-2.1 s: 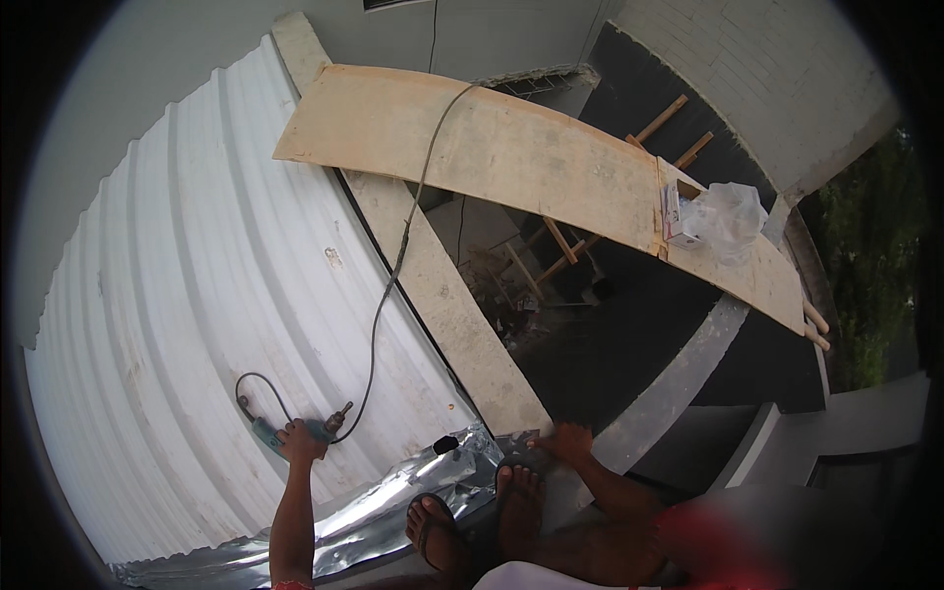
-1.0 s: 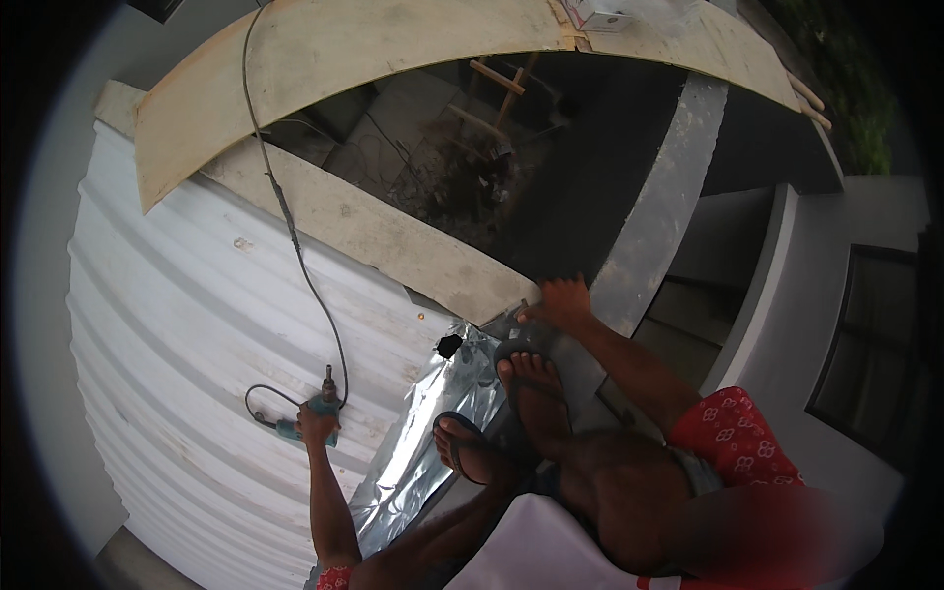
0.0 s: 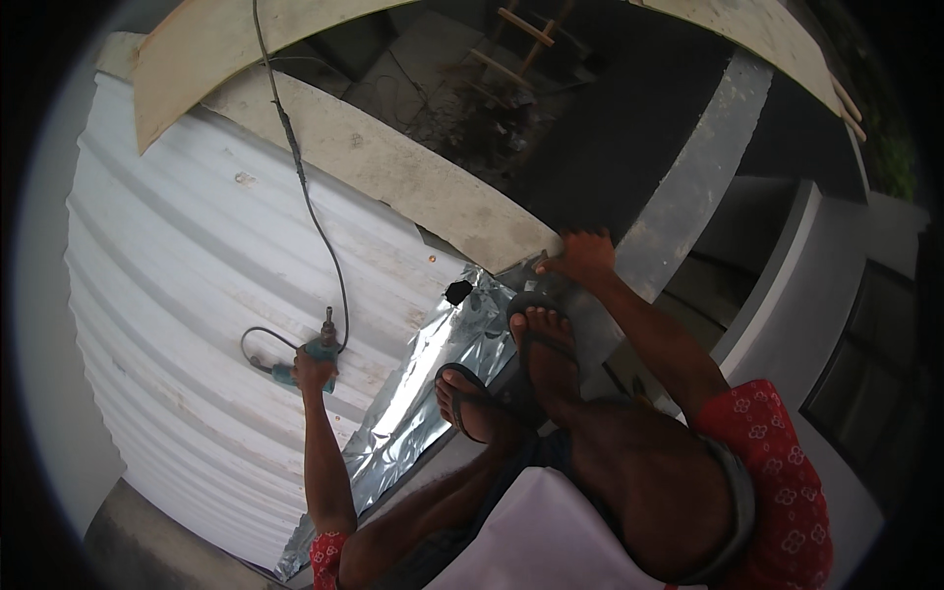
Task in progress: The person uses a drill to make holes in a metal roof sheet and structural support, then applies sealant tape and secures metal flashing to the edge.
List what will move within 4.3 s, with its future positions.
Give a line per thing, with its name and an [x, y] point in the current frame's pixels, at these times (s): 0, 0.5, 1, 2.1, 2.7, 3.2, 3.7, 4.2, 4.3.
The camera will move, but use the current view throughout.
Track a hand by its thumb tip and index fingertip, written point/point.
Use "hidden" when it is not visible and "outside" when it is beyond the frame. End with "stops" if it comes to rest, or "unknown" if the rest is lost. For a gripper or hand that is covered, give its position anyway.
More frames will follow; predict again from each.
teal corded electric drill: [313, 360] [313, 360] [316, 358] [319, 359] [315, 363] [234, 356] [485, 160] [517, 198] [531, 195]
left hand: [336, 369]/[310, 346] [332, 371]/[306, 347] [347, 357]/[310, 333] [346, 345]/[318, 328] [337, 351]/[314, 337] [276, 342]/[214, 320] [520, 216]/[462, 165] [508, 196]/[490, 169] [511, 190]/[499, 167]
right hand: [540, 275]/[566, 240] [536, 274]/[563, 241] [539, 278]/[564, 239] [518, 399]/[509, 359] [582, 288]/[581, 257] [568, 249]/[558, 226] [541, 67]/[475, 97] [553, 137]/[534, 125] [564, 148]/[545, 127]

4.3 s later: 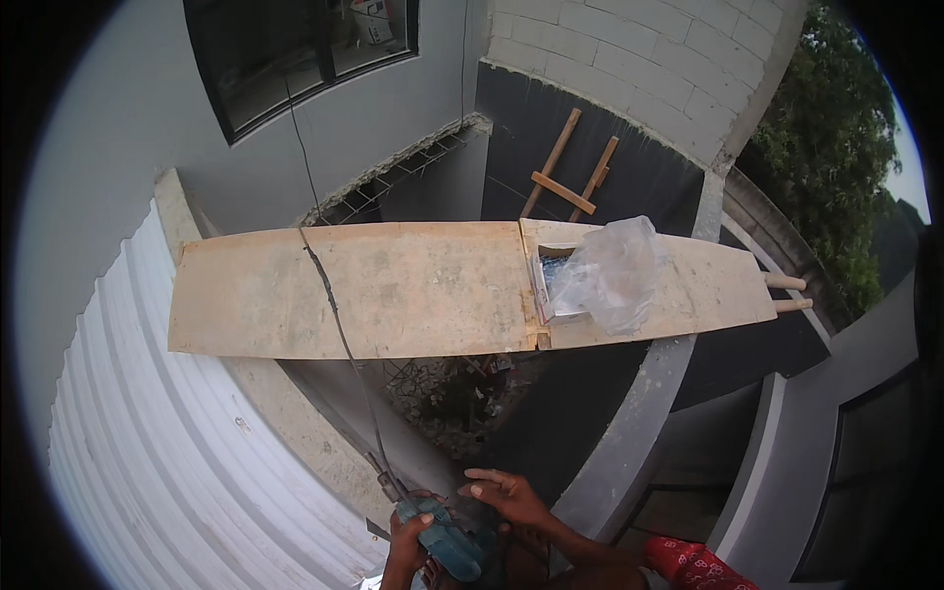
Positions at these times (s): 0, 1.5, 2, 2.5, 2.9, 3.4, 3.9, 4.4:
teal corded electric drill: [431, 528] [577, 501] stops
left hand: [424, 519]/[424, 499] [474, 574]/[469, 561] [464, 570]/[464, 564] stops
right hand: [467, 493]/[462, 472] [556, 515]/[589, 476] stops

